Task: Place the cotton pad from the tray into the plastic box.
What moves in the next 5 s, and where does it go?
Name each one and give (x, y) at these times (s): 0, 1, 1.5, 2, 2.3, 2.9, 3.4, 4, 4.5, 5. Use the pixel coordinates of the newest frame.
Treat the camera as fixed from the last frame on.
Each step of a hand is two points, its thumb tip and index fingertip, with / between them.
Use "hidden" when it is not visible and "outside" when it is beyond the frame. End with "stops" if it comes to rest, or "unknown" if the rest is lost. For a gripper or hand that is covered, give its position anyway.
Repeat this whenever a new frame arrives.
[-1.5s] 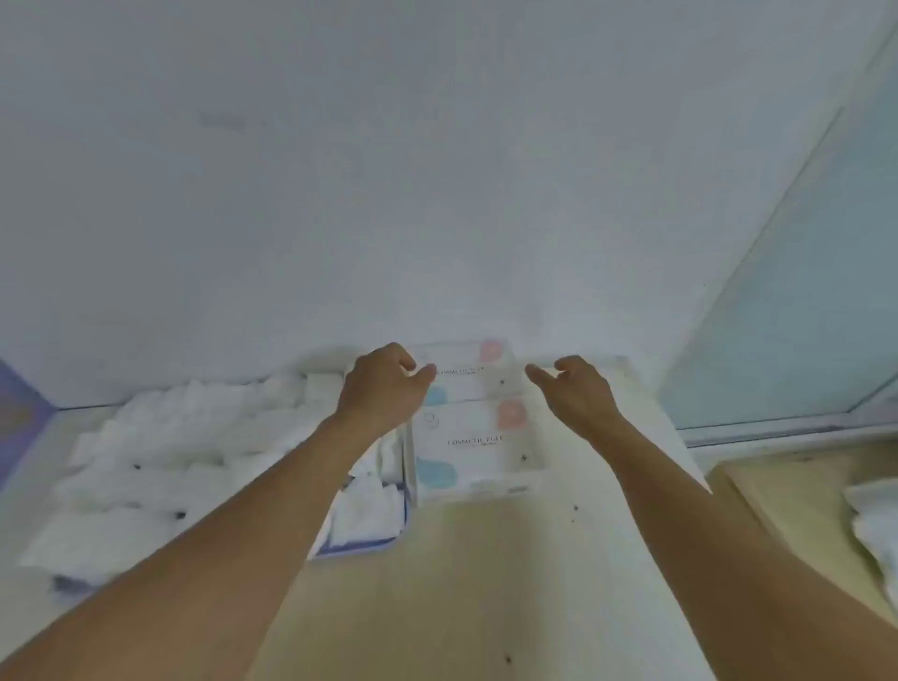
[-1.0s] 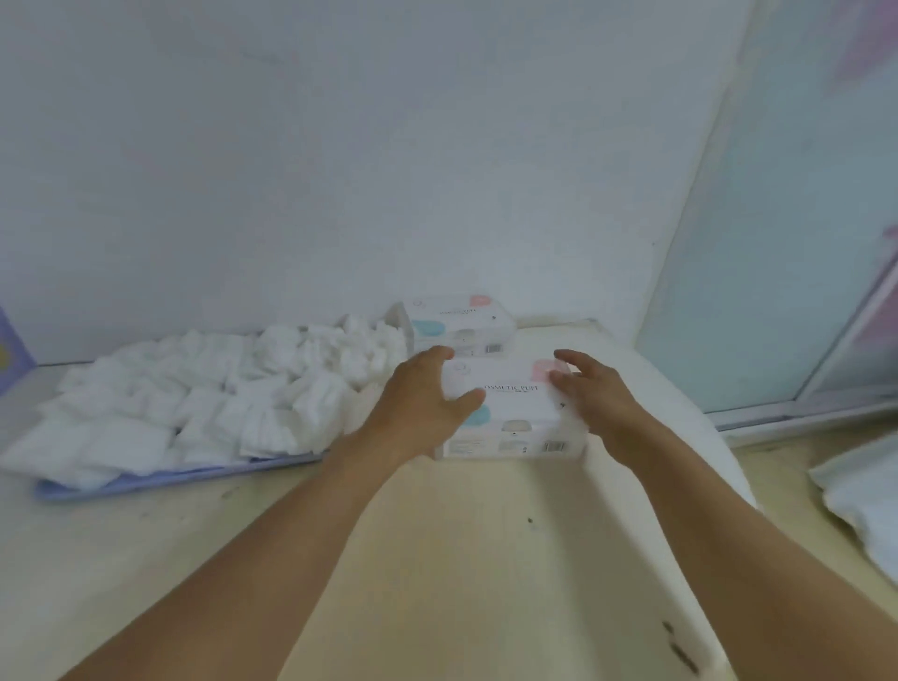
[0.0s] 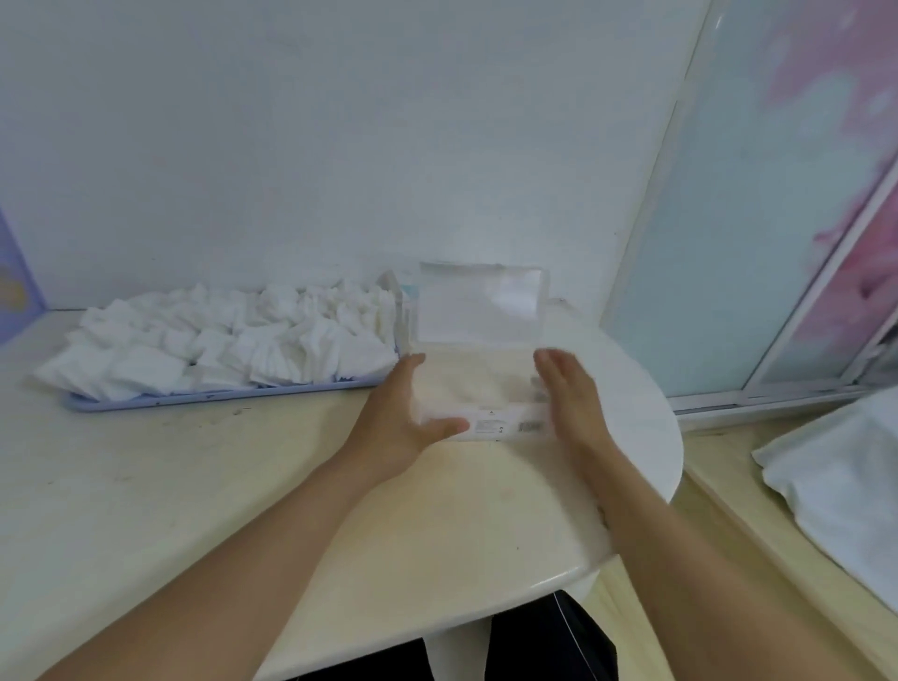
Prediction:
clear plastic box with hinged lid: (480, 395) (494, 355) stops
stack of white cotton pads: hidden (354, 352) (346, 352) (344, 348) (382, 318) (337, 313) (355, 324) (348, 324) (350, 322) (342, 309)
left hand: (468, 424)/(425, 350) (332, 358)/(322, 337) (351, 352)/(323, 324) (324, 345)/(307, 315) (336, 348)/(294, 307) (337, 304)/(337, 298) (350, 322)/(337, 303) (348, 328)/(328, 308) (333, 314)/(328, 324) (324, 302)/(321, 315)
right hand: (528, 352)/(539, 349) (390, 337)/(399, 354) (365, 333)/(388, 353) (359, 336)/(374, 337) (392, 293)/(401, 303) (367, 299)/(355, 304) (376, 329)/(368, 327) (374, 309)/(365, 327) (369, 301)/(359, 317) (359, 314)/(347, 315)

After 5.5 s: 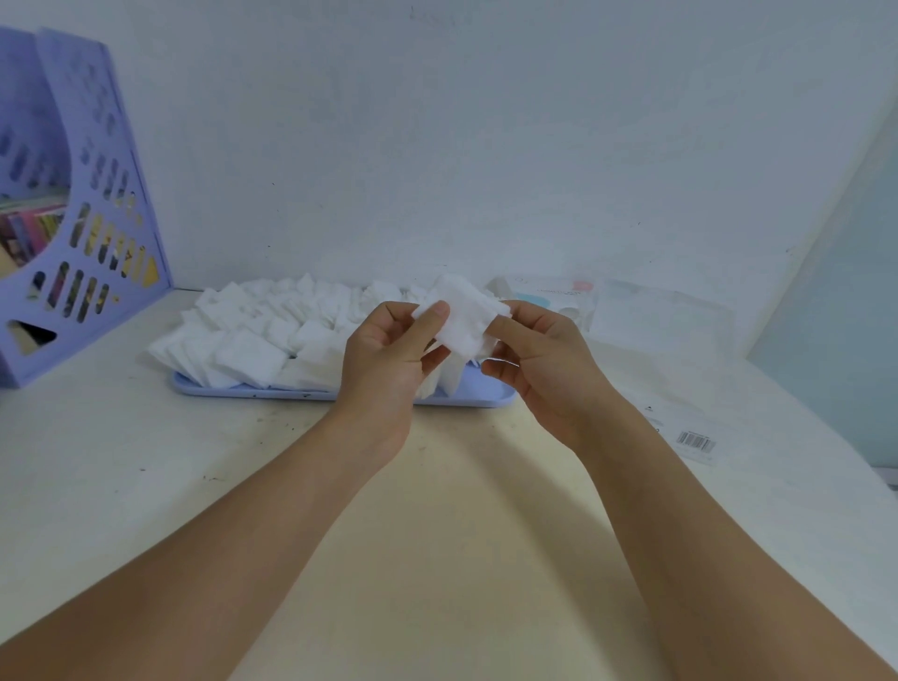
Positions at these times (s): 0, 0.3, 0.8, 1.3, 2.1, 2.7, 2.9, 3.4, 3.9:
stack of white cotton pads: (460, 316) (455, 319) (462, 368) (473, 354) (474, 360) (459, 374) (460, 373) (454, 367) (459, 365)
left hand: (443, 307)/(435, 320) (438, 309)/(427, 315) (482, 354)/(458, 330) (462, 304)/(506, 336) (485, 330)/(513, 347) (499, 360)/(507, 365) (480, 325)/(505, 347) (484, 336)/(502, 355) (478, 335)/(503, 347)
right hand: (484, 320)/(472, 316) (479, 323)/(465, 321) (462, 410)/(440, 298) (440, 390)/(445, 315) (450, 408)/(451, 301) (470, 412)/(447, 304) (454, 412)/(439, 334) (440, 422)/(431, 331) (430, 416)/(427, 322)

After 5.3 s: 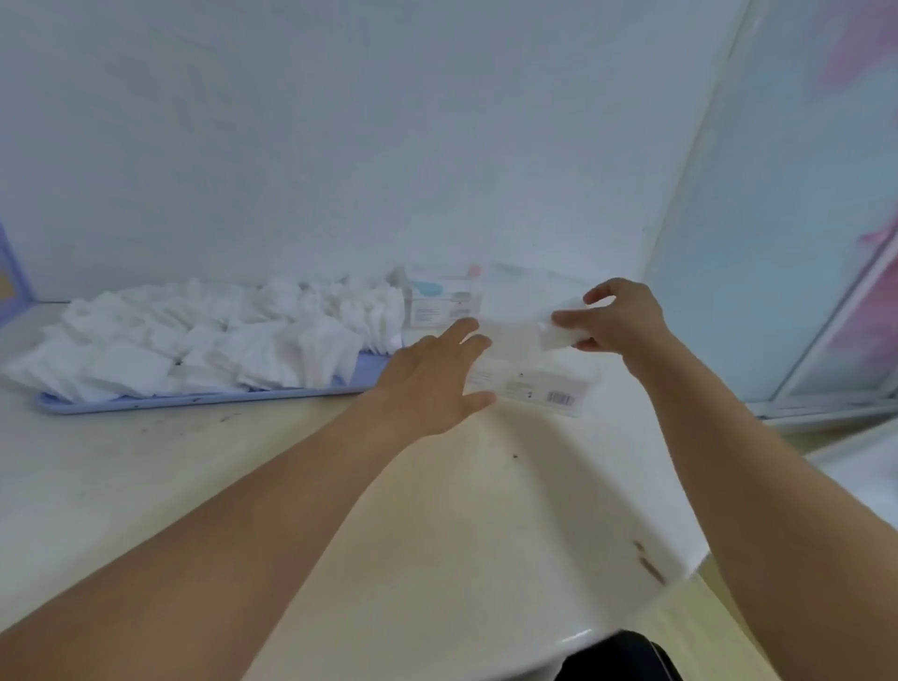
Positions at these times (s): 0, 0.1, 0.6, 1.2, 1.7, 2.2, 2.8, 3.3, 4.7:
clear plastic box with hinged lid: (525, 364) (533, 363) (487, 378) (485, 368) (483, 369) (455, 369) stops
stack of white cotton pads: (560, 333) (568, 335) (520, 358) (525, 349) (518, 354) (510, 351) (496, 346) stops
stack of white cotton pads: hidden hidden hidden hidden hidden (334, 355) (312, 352) (337, 320) (339, 328)
left hand: (496, 387)/(487, 338) (501, 373)/(481, 361) (489, 398)/(458, 410) (476, 382)/(456, 385) (477, 384)/(456, 387) (317, 285)/(323, 267) (266, 363)/(290, 319) (335, 318)/(338, 306) (308, 308)/(349, 315)
right hand: (551, 319)/(584, 308) (560, 326)/(591, 315) (521, 364)/(533, 350) (513, 359)/(542, 322) (517, 352)/(532, 344) (370, 286)/(395, 300) (331, 350)/(360, 310) (340, 312)/(352, 287) (349, 308)/(354, 321)

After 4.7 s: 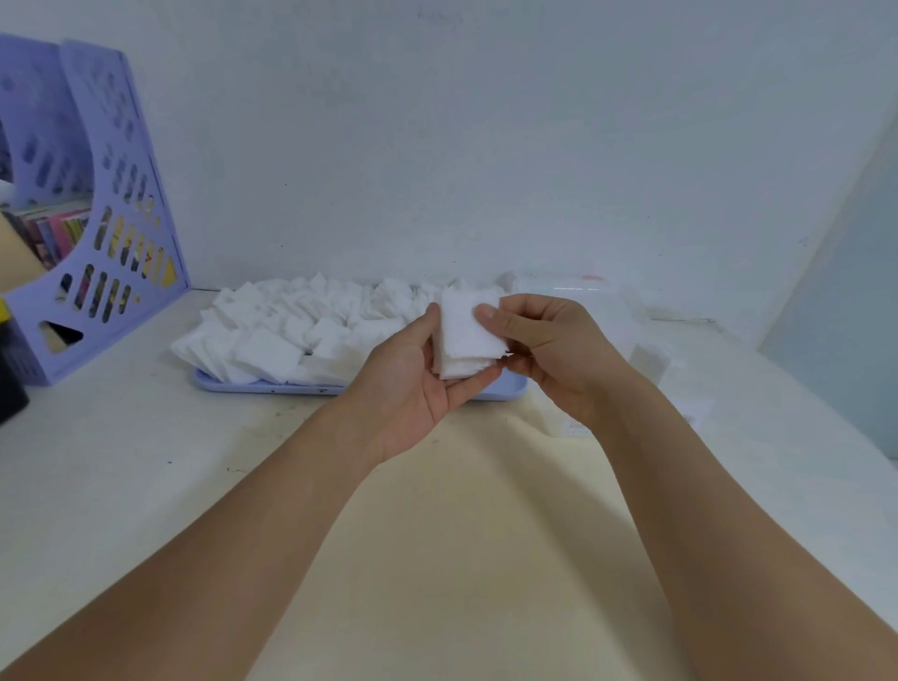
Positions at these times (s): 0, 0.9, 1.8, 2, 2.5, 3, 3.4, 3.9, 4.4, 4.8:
stack of white cotton pads: (470, 333) (468, 336) (462, 329) (461, 324) (464, 325) (456, 327) (449, 327) (462, 335) stops
left hand: (437, 309)/(473, 319) (448, 310)/(471, 326) (468, 362)/(476, 327) (472, 360)/(480, 326) (447, 326)/(467, 317) (444, 329)/(466, 322) (451, 334)/(460, 326) (456, 340)/(462, 326) (447, 328)/(469, 326) (447, 330)/(468, 327)
right hand: (481, 312)/(483, 326) (488, 325)/(495, 319) (489, 326)/(484, 313) (487, 328)/(479, 317) (495, 325)/(485, 300) (488, 310)/(478, 286) (492, 318)/(479, 300) (489, 340)/(484, 327) (477, 320)/(479, 323) (473, 332)/(476, 332)

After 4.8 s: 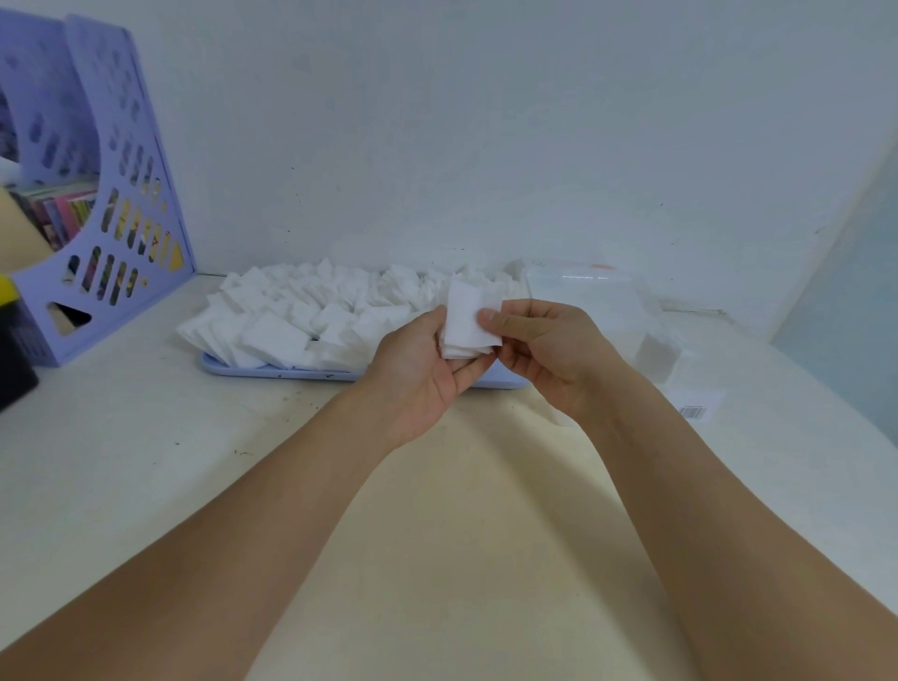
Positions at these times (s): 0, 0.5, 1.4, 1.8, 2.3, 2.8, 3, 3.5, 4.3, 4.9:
stack of white cotton pads: (470, 319) (467, 321) (481, 309) (477, 322) (474, 327) (475, 327) (473, 326) (484, 318) (460, 345) (481, 330)
left hand: (455, 316)/(477, 313) (453, 317)/(471, 316) (454, 310)/(473, 311) (450, 304)/(467, 315) (445, 304)/(470, 313) (464, 312)/(489, 312) (470, 308)/(499, 310) (464, 264)/(510, 309) (504, 347)/(508, 333) (487, 366)/(493, 325)
right hand: (482, 317)/(485, 318) (484, 323)/(489, 310) (508, 294)/(507, 297) (500, 306)/(496, 311) (497, 310)/(493, 323) (481, 277)/(487, 249) (422, 324)/(464, 246) (446, 354)/(463, 267) (444, 401)/(437, 289) (491, 356)/(473, 341)

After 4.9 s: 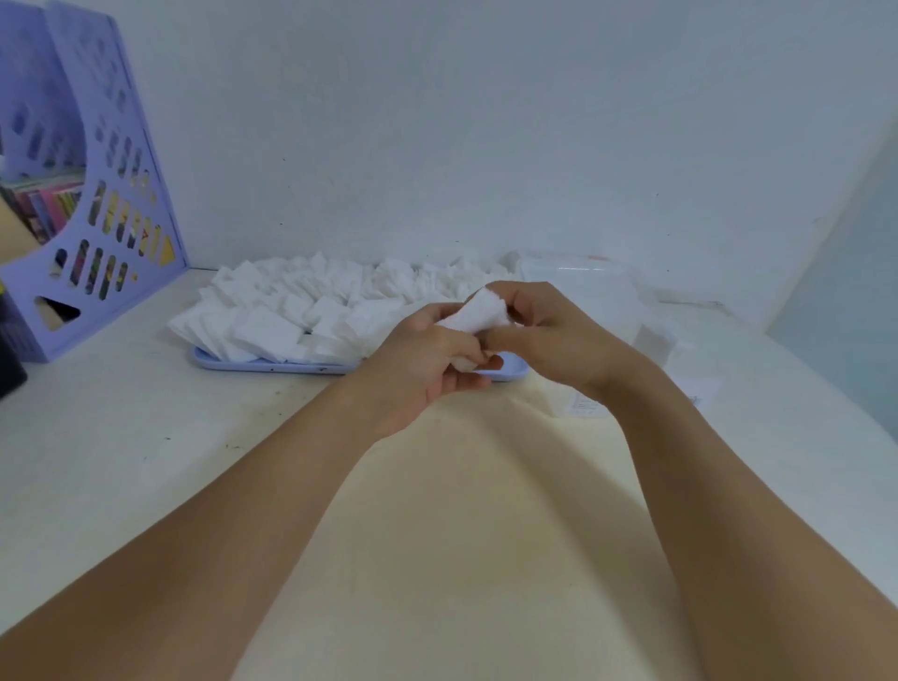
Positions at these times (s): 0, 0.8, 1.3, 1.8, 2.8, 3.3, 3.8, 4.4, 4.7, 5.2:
stack of white cotton pads: (474, 322) (625, 348) hidden hidden (626, 345) (626, 345) (626, 345) hidden hidden hidden
stack of white cotton pads: hidden (406, 344) (406, 344) (392, 339) (365, 331) (438, 258) (471, 314) (506, 304) (499, 321) (499, 324)
left hand: (481, 358)/(487, 317) (551, 392)/(566, 374) (550, 394)/(578, 369) (494, 330)/(500, 305) (341, 319)/(333, 331) (350, 255)/(337, 251) (476, 325)/(479, 315) (479, 353)/(496, 337) (467, 345)/(508, 335) (483, 339)/(512, 333)
right hand: (485, 348)/(466, 333) (614, 352)/(635, 331) (628, 368)/(661, 330) (555, 278)/(589, 240) (390, 338)/(425, 353) (447, 257)/(475, 289) (482, 311)/(478, 303) (533, 270)/(520, 272) (509, 300)/(503, 302) (502, 301)/(500, 304)

